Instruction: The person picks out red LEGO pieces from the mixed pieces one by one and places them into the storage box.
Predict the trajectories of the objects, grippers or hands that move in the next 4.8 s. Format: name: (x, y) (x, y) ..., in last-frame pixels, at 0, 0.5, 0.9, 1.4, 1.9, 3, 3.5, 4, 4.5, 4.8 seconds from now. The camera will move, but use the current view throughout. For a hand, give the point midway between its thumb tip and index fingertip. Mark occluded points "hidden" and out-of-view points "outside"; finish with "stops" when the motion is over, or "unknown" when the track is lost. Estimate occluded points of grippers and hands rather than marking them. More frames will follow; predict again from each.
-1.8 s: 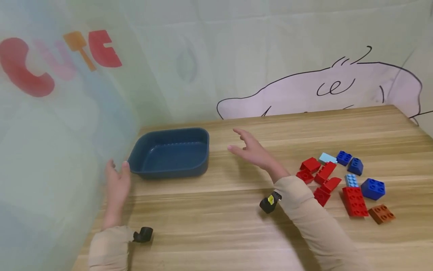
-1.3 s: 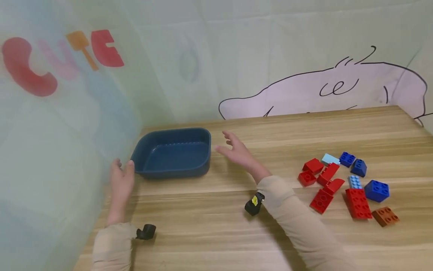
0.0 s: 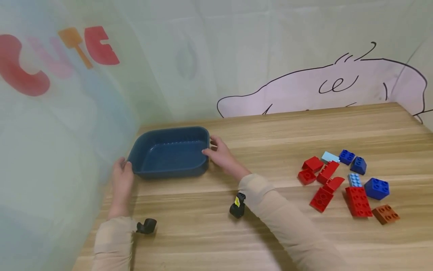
dark blue storage box: (170, 153) (171, 153) (173, 154) (178, 154) (189, 156) (210, 163) (222, 167) (235, 176) (246, 186) (248, 189)
left hand: (118, 159) (123, 159) (128, 163) (133, 161) (143, 161) (162, 167) (172, 172) (183, 180) (192, 192) (194, 196)
right hand: (199, 143) (199, 144) (200, 145) (206, 146) (216, 147) (241, 155) (253, 160) (269, 169) (282, 177) (285, 180)

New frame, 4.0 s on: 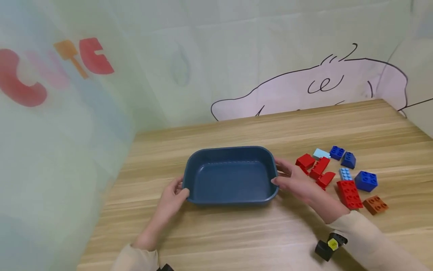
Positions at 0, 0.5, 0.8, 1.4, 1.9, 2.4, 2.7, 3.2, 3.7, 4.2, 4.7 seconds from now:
dark blue storage box: (231, 176) (241, 185) (244, 188) stops
left hand: (180, 183) (189, 194) (191, 198) stops
right hand: (263, 168) (276, 174) (279, 178) (278, 177) (280, 172) (296, 157) (302, 151) (305, 147) (301, 152) (297, 157) (294, 159)

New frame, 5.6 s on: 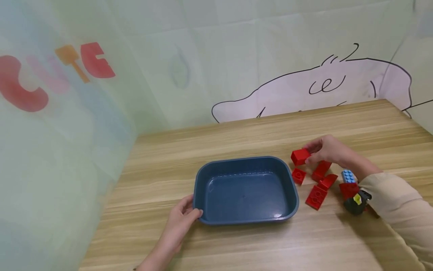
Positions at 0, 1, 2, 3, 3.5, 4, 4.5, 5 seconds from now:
red square brick: (300, 157) (289, 149) (274, 148) (248, 153) (235, 161) (227, 174) (224, 183) (223, 186)
right hand: (294, 154) (282, 146) (268, 145) (243, 150) (229, 158) (220, 171) (218, 180) (218, 184)

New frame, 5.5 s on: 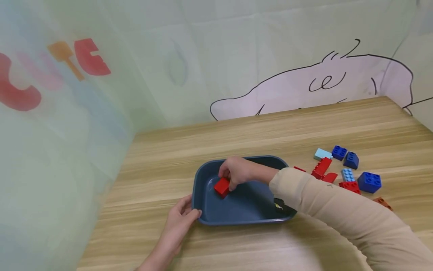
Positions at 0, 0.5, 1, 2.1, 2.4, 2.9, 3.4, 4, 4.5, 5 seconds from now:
small red square brick: (299, 169) (299, 169) (299, 169) (299, 169) (299, 169) (299, 174) (298, 172) (297, 165) (296, 156) (287, 152)
right hand: (217, 182) (220, 176) (235, 161) (285, 163) (286, 169) (287, 173) (286, 174) (286, 167) (284, 156) (276, 153)

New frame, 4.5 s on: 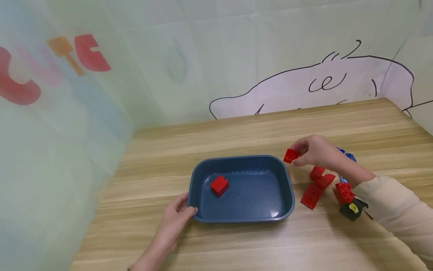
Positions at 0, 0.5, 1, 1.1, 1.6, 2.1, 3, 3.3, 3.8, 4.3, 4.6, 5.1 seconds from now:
small red square brick: (292, 156) (283, 152) (266, 153) (263, 154) (246, 161) (245, 179) (243, 182) stops
right hand: (281, 156) (273, 153) (257, 155) (253, 155) (236, 163) (235, 180) (234, 183) (236, 179) (245, 171) (267, 161) (283, 156) (306, 157)

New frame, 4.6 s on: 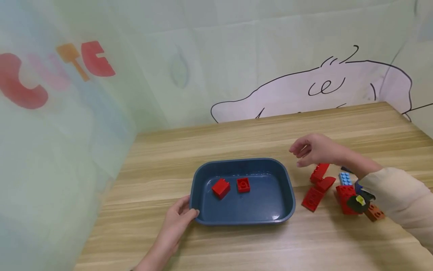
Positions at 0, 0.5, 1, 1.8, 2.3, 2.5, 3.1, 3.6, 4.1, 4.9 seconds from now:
long red brick: (319, 172) (319, 172) (319, 171) (315, 172) (306, 172) (303, 175) (302, 177) (301, 177) (301, 176) (300, 165)
right hand: (284, 158) (306, 160) (311, 166) (307, 166) (298, 167) (295, 168) (292, 169) (288, 170) (288, 173) (288, 164)

